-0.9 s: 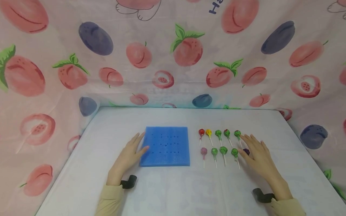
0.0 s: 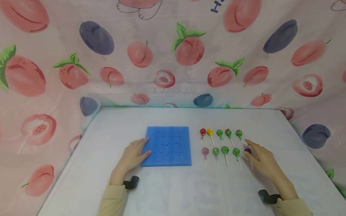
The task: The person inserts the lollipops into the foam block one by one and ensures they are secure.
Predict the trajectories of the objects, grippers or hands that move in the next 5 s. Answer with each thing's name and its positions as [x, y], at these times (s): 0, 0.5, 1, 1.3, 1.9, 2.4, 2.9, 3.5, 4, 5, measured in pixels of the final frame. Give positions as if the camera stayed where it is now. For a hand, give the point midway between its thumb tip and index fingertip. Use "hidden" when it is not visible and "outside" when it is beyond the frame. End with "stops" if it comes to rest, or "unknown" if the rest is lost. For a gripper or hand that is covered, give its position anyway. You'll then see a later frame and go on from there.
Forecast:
purple lollipop: [248, 151] [248, 151] [247, 151] [247, 152] [249, 153] [246, 151] [239, 148] [228, 146] [214, 141] [190, 135]
right hand: [245, 146] [246, 149] [245, 151] [246, 152] [247, 153] [244, 151] [237, 148] [226, 145] [214, 141] [190, 134]

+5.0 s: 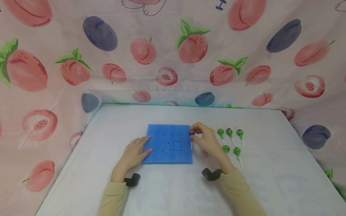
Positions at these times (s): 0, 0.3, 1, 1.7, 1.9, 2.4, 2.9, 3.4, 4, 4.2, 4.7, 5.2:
purple lollipop: [192, 133] [185, 131] [170, 126] [158, 118] [157, 118] [155, 120] [153, 123] stops
right hand: [192, 132] [185, 131] [171, 125] [159, 118] [158, 118] [155, 120] [154, 123] [152, 124] [153, 124] [154, 124] [160, 127] [173, 131]

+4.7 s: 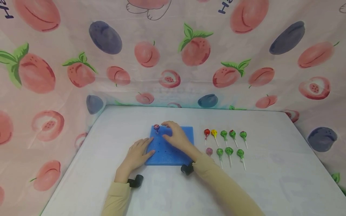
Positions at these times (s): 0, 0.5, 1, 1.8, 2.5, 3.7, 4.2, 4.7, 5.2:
green lollipop: [241, 153] [241, 153] [241, 153] [241, 153] [241, 153] [240, 152] [241, 152] [240, 149] [237, 146]
right hand: [163, 129] [176, 134] [195, 137] [229, 145] [242, 150] [240, 152] [240, 152] [240, 149] [236, 146]

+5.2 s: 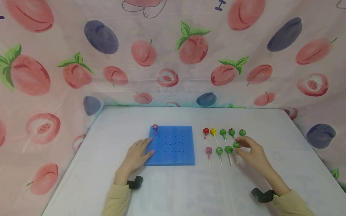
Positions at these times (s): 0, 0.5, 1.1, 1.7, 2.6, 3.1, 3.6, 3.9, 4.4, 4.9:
green lollipop: [236, 145] [228, 141] [212, 136] [195, 133] [174, 128] [168, 125] [167, 124] [165, 125] [165, 128] [165, 128]
right hand: [236, 144] [227, 139] [212, 135] [195, 132] [173, 127] [168, 125] [166, 124] [165, 125] [165, 127] [165, 128]

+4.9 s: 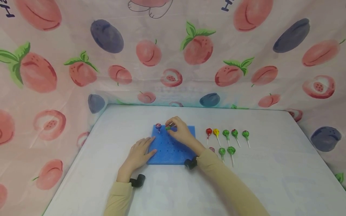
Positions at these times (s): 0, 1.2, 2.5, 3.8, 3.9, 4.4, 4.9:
right hand: [168, 128] [183, 132] [219, 142] [231, 148] stops

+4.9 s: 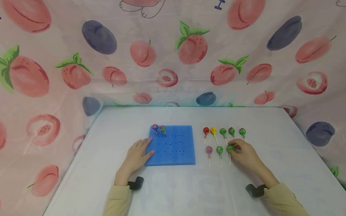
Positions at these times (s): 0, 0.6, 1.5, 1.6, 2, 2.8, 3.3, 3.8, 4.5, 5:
green lollipop: [230, 148] [232, 146] [228, 142] [227, 141] [221, 139] [205, 134] [196, 131] [187, 127] [178, 124] [177, 125]
right hand: [229, 147] [231, 146] [227, 141] [226, 141] [221, 138] [205, 134] [195, 131] [186, 126] [178, 125] [177, 126]

